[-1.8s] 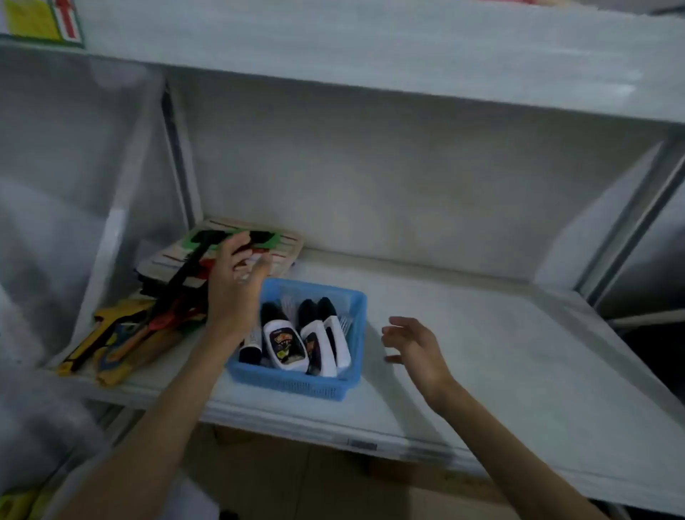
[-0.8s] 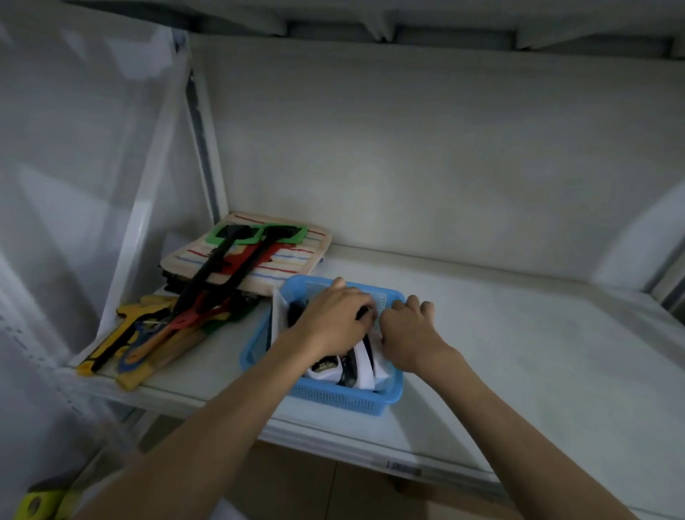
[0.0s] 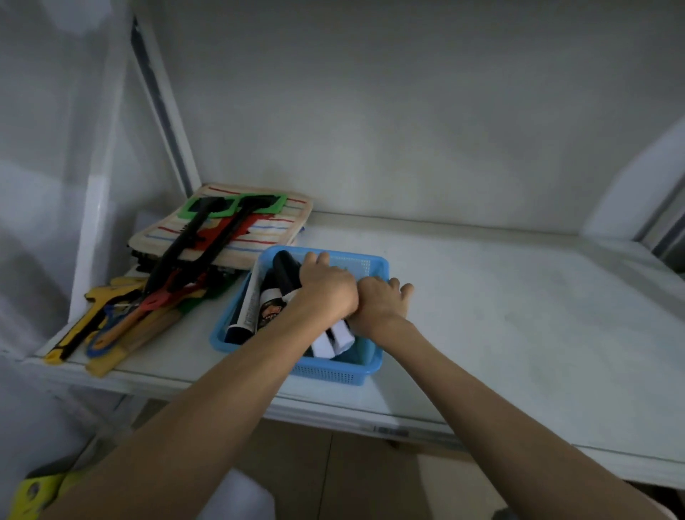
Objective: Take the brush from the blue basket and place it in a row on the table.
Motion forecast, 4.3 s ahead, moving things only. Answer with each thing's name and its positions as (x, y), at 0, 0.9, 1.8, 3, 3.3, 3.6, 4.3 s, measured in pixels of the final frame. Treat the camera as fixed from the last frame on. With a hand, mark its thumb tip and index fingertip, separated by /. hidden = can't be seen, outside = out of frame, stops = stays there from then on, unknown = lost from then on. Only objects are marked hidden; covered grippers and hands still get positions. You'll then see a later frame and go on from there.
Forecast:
green brush with white bristles: hidden hidden (412, 281) outside (674, 376) stops
green brush with white bristles: hidden hidden (346, 265) (607, 363) (618, 361) (633, 360) (633, 360)
white bottle with black cap: (300, 298) (291, 300) (308, 317) (308, 317) (308, 317) (308, 317) (318, 323)
white bottle with black cap: (340, 335) (339, 354) (355, 323) stops
left hand: (343, 292)/(339, 281) (349, 322)/(339, 300) (350, 261)/(343, 277) (622, 359)/(596, 362) unknown
right hand: (350, 305)/(356, 301) (370, 325)/(366, 313) (395, 273)/(394, 280) (659, 363)/outside (636, 360)/(678, 393) (597, 316)/(608, 317) (329, 301)/(318, 321)

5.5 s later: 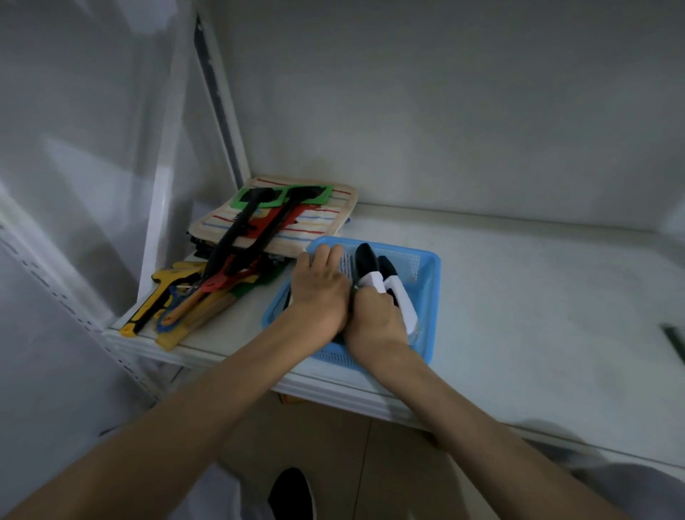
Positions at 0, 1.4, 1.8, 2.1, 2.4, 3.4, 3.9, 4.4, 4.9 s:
green brush with white bristles: hidden (437, 215) (608, 290) outside (684, 345) (668, 353) (673, 381) stops
green brush with white bristles: hidden (324, 215) (552, 256) (617, 324) (606, 321) (584, 322) (572, 322) stops
white bottle with black cap: (337, 311) (337, 311) (337, 311) (337, 311) (337, 311) (337, 311) (337, 311) (362, 304) (369, 285)
white bottle with black cap: (369, 277) (398, 313) stops
left hand: (343, 288)/(336, 279) (337, 227)/(334, 252) (549, 283)/(529, 286) (616, 369)/(590, 340) (626, 356)/(598, 342) unknown
right hand: (356, 316)/(351, 313) (460, 251)/(448, 229) (616, 328)/(602, 288) outside (678, 393)/(681, 369) (654, 379)/(681, 370) (536, 260)/(520, 243) (389, 253)/(366, 253) (395, 233)/(377, 236)

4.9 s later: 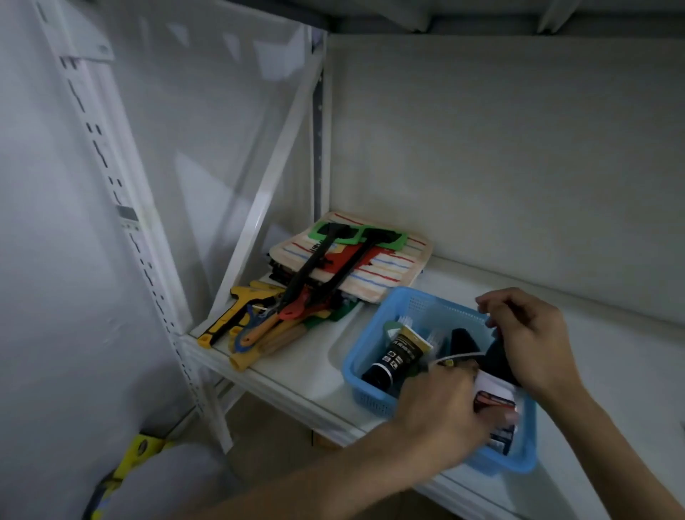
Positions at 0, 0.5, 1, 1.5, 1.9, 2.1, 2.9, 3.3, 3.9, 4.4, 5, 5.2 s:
green brush with white bristles: hidden hidden hidden hidden (406, 335) (422, 320) (552, 261) outside (684, 477) (683, 462) stops
green brush with white bristles: hidden hidden hidden hidden hidden hidden (407, 325) (537, 290) (646, 461) (634, 430) stops
white bottle with black cap: (458, 354) (458, 373) stops
black and yellow tube: (397, 357) (414, 347) (459, 375) (449, 380) (449, 380) (449, 380) (449, 380) (449, 380) (449, 380) (449, 380) (411, 360) (412, 349)
left hand: (518, 406)/(483, 389) (413, 372)/(397, 357) (438, 363)/(439, 376) (390, 366)/(387, 358) (394, 359)/(393, 352) (390, 368)/(392, 358) (409, 350)/(390, 336) (555, 301)/(536, 332) (668, 465)/(642, 465) (680, 451)/(666, 466) (430, 379)/(386, 370) (419, 373)/(392, 358)
right hand: (494, 305)/(476, 304) (450, 304)/(429, 307) (428, 323)/(411, 335) (399, 372)/(406, 356) (411, 363)/(421, 357) (423, 341)/(433, 333) (547, 266)/(538, 271) outside outside outside (448, 351)/(441, 360) (420, 370)/(416, 382)

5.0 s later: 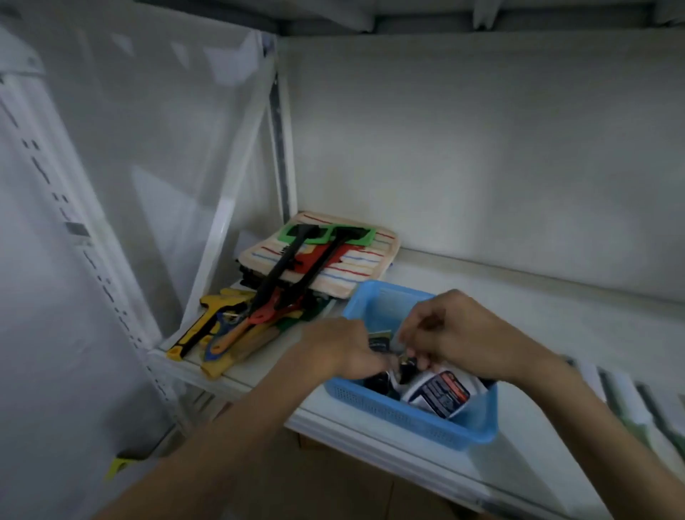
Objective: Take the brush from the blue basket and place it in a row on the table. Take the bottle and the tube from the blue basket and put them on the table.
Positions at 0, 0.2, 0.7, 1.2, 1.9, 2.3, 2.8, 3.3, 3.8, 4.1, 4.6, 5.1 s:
green brush with white bristles: hidden hidden hidden hidden hidden hidden (370, 332) (505, 246) (572, 378) (560, 393) (564, 388) (566, 378)
gray-blue brush with white bristles: hidden hidden hidden hidden (367, 309) (372, 278) (372, 273) (447, 243) (526, 386) (526, 348) (523, 360) (519, 374)
black and yellow tube: (379, 348) (381, 339) (361, 339) stops
left hand: (398, 365)/(355, 361) (389, 361)/(361, 349) (391, 378)/(355, 371) (377, 374)/(367, 367) (381, 318)/(374, 287) (367, 256)/(364, 256) (376, 272)/(378, 263) (456, 237)/(452, 245) (534, 372)/(516, 356) (513, 374)/(507, 351) (506, 366)/(499, 336) (459, 326)/(466, 328)
right hand: (410, 335)/(404, 345) (387, 357)/(385, 369) (404, 324)/(410, 327) (375, 317)/(397, 319) (397, 319)/(426, 304) (391, 311)/(380, 327) (379, 307)/(377, 303) (495, 234)/(493, 239) (544, 362)/(559, 372) (551, 387)/(572, 388) (564, 407)/(570, 405) (516, 308)/(511, 319)

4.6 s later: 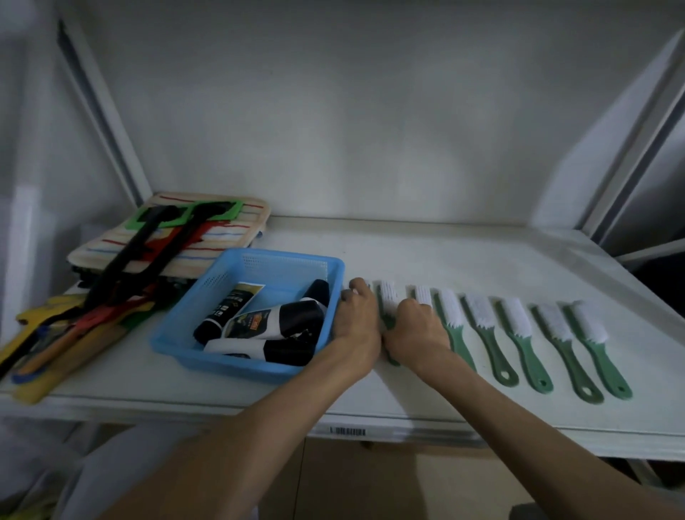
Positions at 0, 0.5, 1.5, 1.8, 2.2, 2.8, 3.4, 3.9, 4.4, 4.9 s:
gray-blue brush with white bristles: (364, 301) (358, 315) stops
white bottle with black cap: (275, 322) (275, 322) (299, 180) (341, 201) (325, 184) (380, 237) stops
white bottle with black cap: (260, 350) (260, 350) (258, 351) (273, 342) (359, 264) (414, 240) stops
white bottle with black cap: (316, 294) (316, 294) (316, 294) (316, 294) (316, 294) (316, 294) (316, 294) (283, 337) (257, 305) (533, 196)
black and yellow tube: (228, 312) (228, 312) (228, 312) (228, 312) (228, 312) (228, 312) (228, 312) (231, 332) (245, 309) (318, 215)
left hand: (355, 307)/(349, 281) (295, 281)/(302, 281) (324, 196)/(308, 193) (362, 215)/(344, 209) (346, 195)/(328, 192) (389, 255)/(376, 232) (369, 241)/(349, 217) (247, 291)/(240, 280) (256, 297)/(242, 281) (334, 206)/(331, 184)
right hand: (397, 329)/(399, 326) (334, 252)/(334, 263) (262, 339)/(297, 346) (281, 331)/(296, 339) (392, 195)/(395, 235) (416, 197)/(430, 200) (402, 215)/(430, 171) (295, 314)/(300, 310) (252, 317)/(272, 311) (512, 200)/(530, 207)

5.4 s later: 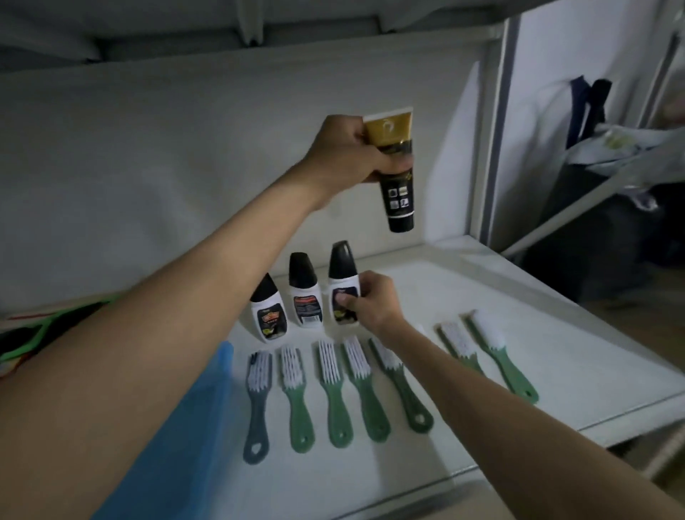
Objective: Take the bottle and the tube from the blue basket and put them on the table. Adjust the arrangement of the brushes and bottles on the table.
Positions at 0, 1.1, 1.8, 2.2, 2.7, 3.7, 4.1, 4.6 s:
green brush with white bristles: (500, 354) (500, 354) (500, 354) (501, 359) (522, 342) (541, 343) stops
green brush with white bristles: (462, 347) (462, 347) (462, 347) (472, 366) (474, 346) (466, 329) stops
green brush with white bristles: (365, 399) (365, 399) (365, 399) (365, 399) (365, 399) (434, 386) (432, 361) (439, 359)
green brush with white bristles: (401, 384) (401, 384) (401, 384) (401, 384) (401, 384) (391, 372) (392, 360) (392, 358)
black and yellow tube: (394, 169) (410, 275) stops
left hand: (407, 169)/(396, 154) (409, 269)/(401, 243) (378, 421)/(384, 398) (499, 418)/(494, 376) (546, 419)/(517, 364) (435, 421)/(418, 382) (424, 408)/(414, 383) (426, 404)/(411, 369)
right hand: (340, 299)/(349, 292) (342, 320)/(356, 285) (500, 320)/(489, 313) (502, 364)/(524, 368) (522, 348)/(548, 340) (429, 379)/(449, 381) (443, 365)/(451, 362) (465, 334)/(476, 338)

